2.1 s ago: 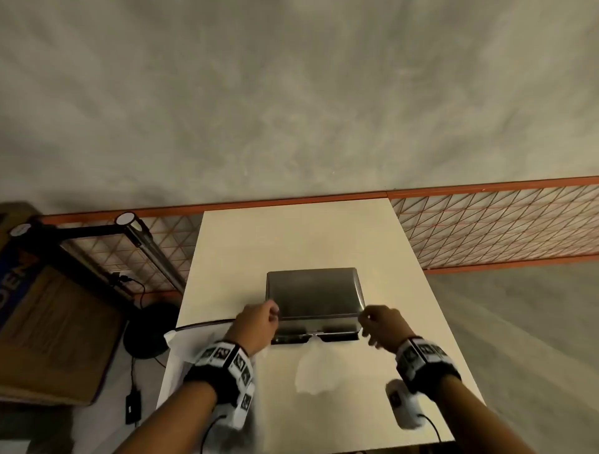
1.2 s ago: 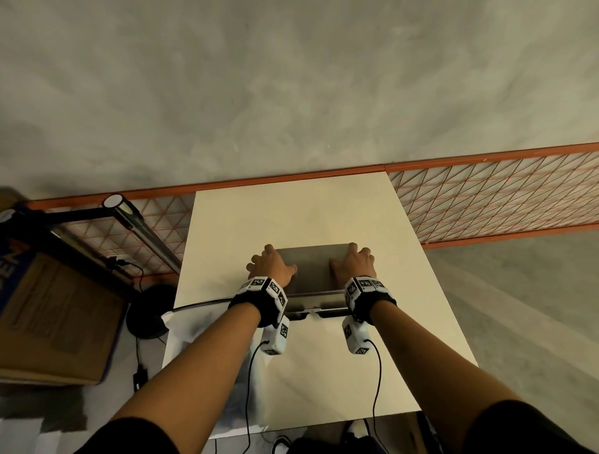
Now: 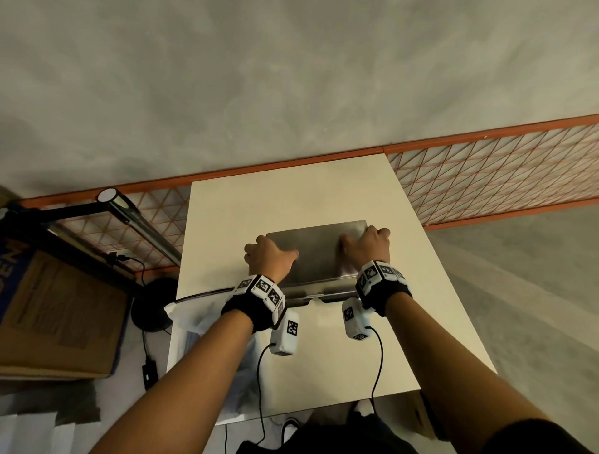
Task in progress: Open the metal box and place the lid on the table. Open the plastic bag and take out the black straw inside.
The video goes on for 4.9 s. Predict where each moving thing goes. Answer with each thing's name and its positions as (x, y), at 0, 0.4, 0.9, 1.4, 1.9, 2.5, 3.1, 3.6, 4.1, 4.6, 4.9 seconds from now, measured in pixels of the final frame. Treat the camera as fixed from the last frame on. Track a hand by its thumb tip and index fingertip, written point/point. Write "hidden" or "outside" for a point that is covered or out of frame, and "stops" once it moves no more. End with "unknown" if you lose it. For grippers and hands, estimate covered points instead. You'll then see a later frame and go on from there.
curved steel box lid: (318, 253) (366, 286) (413, 337) (410, 346) (408, 344) (409, 348) (421, 349) (428, 346) stops
translucent plastic zip bag: (206, 337) (206, 337) (206, 337) (206, 337) (206, 337) (206, 337) (206, 337) (229, 353) (230, 346) (230, 335) (231, 329)
bundle of black straws: hidden (220, 349) (220, 349) (220, 349) (220, 349) (220, 349) (220, 349) (223, 363) (223, 361) (223, 353) (223, 347)
left hand: (295, 252)/(266, 246) (348, 282)/(321, 279) (391, 336)/(371, 327) (393, 353)/(372, 347) (397, 351)/(370, 343) (394, 351)/(370, 342) (336, 344)/(339, 345) (191, 363)/(184, 358) (216, 358)/(185, 361) (210, 360)/(204, 348) (210, 351)/(193, 325)
right hand: (345, 236)/(365, 235) (397, 259)/(417, 263) (453, 316)/(471, 325) (448, 329)/(464, 329) (441, 329)/(458, 330) (440, 328)/(458, 329) (379, 328)/(384, 333) (267, 354)/(273, 357) (231, 366)/(243, 348) (235, 359)/(235, 320) (240, 343)/(241, 329)

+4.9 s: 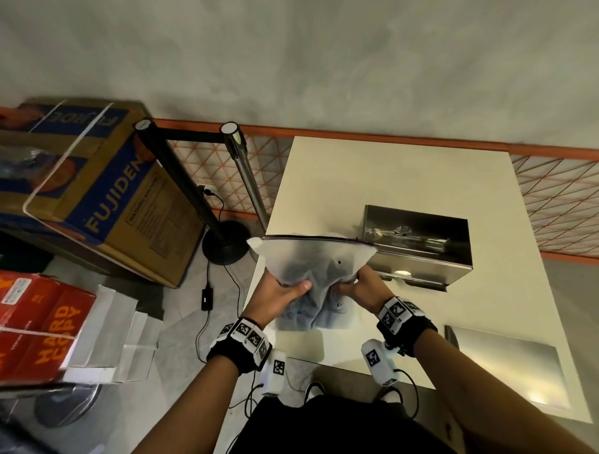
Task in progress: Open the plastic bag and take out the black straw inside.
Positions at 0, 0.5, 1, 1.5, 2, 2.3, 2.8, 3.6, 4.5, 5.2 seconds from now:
translucent plastic zip bag: (313, 279) (327, 277) (336, 259) (329, 257) (341, 258) (344, 260) (351, 260) (352, 263) (338, 263) (342, 262)
bundle of black straws: (314, 290) (325, 288) (338, 262) (362, 279) (365, 271) (362, 270) (355, 266) (353, 268) (342, 269) (346, 268)
left hand: (309, 288)/(295, 261) (306, 280)/(299, 258) (299, 225)/(280, 198) (401, 234)/(401, 229) (394, 226)/(395, 226) (385, 226)/(385, 226) (356, 219)/(359, 219) (356, 223)/(357, 224) (334, 221)/(335, 221) (304, 217)/(307, 219)
right hand: (334, 291)/(335, 280) (353, 276)/(355, 253) (389, 229)/(382, 233) (394, 240)/(388, 232) (407, 228)/(403, 236) (408, 229)/(403, 236) (413, 225)/(409, 231) (386, 223)/(386, 231) (344, 225)/(347, 227) (354, 222)/(356, 227)

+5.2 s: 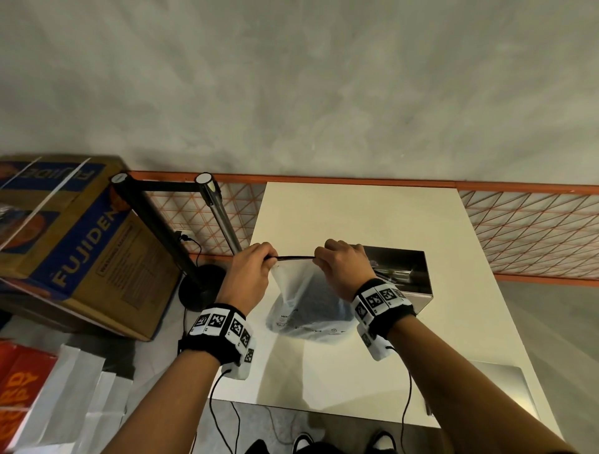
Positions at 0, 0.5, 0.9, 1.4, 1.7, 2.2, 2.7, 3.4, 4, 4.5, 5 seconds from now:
translucent plastic zip bag: (311, 300) (306, 303) (305, 305) (306, 304) (305, 300) (306, 299) (308, 301) (318, 310) (318, 319) (322, 323) (319, 325)
left hand: (271, 260)/(274, 261) (274, 262)/(283, 258) (270, 264)/(279, 261) (276, 260)/(281, 261) (267, 260)/(273, 259) (270, 254)/(274, 255) (281, 272)/(271, 278) (281, 292)/(289, 283) (290, 278)/(293, 289) (316, 280)/(315, 288) (302, 285)/(297, 303)
right hand: (318, 261)/(321, 265) (300, 259)/(299, 257) (289, 263)/(286, 259) (303, 266)/(306, 265) (328, 269)/(335, 269) (334, 262)/(344, 274) (354, 270)/(343, 264) (353, 283)/(349, 284) (339, 286)/(342, 290) (344, 283)/(344, 293) (321, 296)/(325, 284)

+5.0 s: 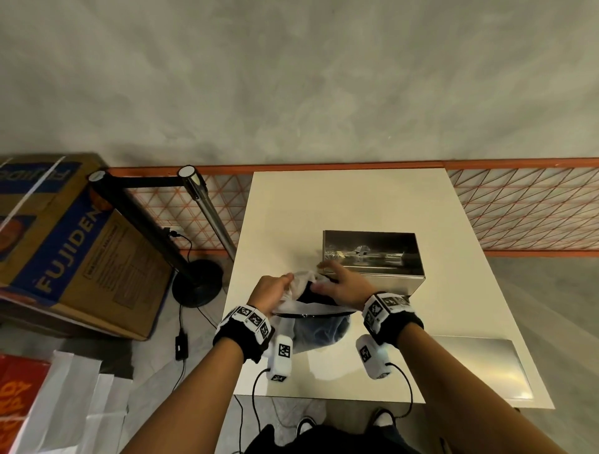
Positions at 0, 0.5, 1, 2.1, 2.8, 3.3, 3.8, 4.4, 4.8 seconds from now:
translucent plastic zip bag: (314, 314) (311, 311) (310, 304) (307, 302) (311, 298) (311, 290) (312, 293) (317, 308) (317, 302)
bundle of black straws: (315, 297) (311, 295) (313, 284) (307, 277) (312, 287) (311, 275) (312, 282) (317, 290) (316, 290)
left hand: (294, 275)/(290, 293) (289, 273)/(291, 287) (296, 281)/(272, 310) (286, 272)/(294, 290) (283, 326)/(285, 311) (288, 308)/(295, 296) (295, 282)/(281, 267) (291, 305)/(297, 304) (295, 309)/(301, 294)
right hand: (313, 285)/(317, 272) (324, 274)/(324, 286) (331, 260)/(329, 278) (328, 283)/(324, 283) (344, 301)/(339, 294) (333, 284)/(329, 281) (341, 300)/(330, 288) (345, 291)/(340, 291) (339, 288)/(331, 295)

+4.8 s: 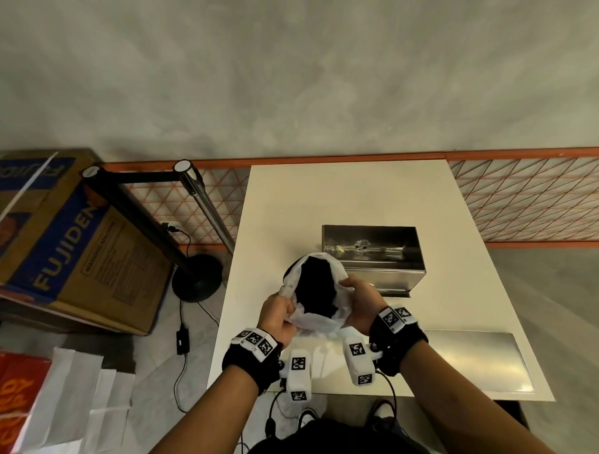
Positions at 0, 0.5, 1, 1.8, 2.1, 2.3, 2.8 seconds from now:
translucent plastic zip bag: (316, 298) (321, 294) (323, 302) (327, 314) (328, 317) (327, 317) (314, 312)
bundle of black straws: (315, 286) (320, 287) (322, 300) (327, 314) (327, 317) (328, 319) (316, 310)
left hand: (294, 305)/(300, 290) (290, 294)/(283, 278) (301, 276)/(308, 271) (318, 273)/(311, 284) (318, 279)/(321, 283) (306, 277)/(307, 291) (284, 285)/(272, 300)
right hand: (339, 284)/(330, 290) (350, 301)/(338, 288) (342, 272)/(334, 269) (347, 275)/(351, 289) (349, 268)/(353, 288) (338, 269)/(338, 289) (340, 289)/(338, 288)

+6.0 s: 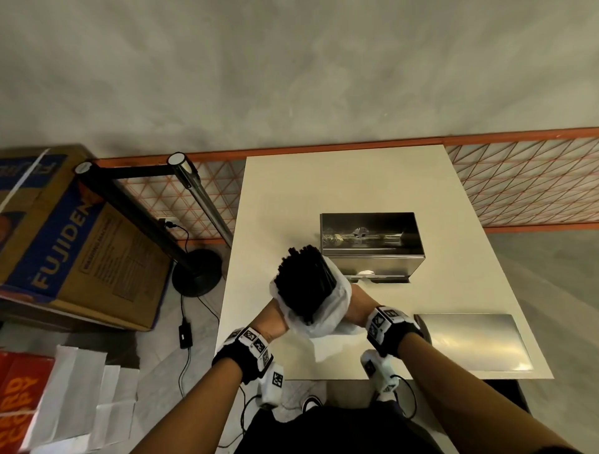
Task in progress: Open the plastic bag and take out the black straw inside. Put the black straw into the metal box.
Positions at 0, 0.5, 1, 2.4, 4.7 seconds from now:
translucent plastic zip bag: hidden hidden (390, 228) (391, 221) (383, 207)
bundle of black straws: hidden hidden (360, 200) (357, 227) hidden

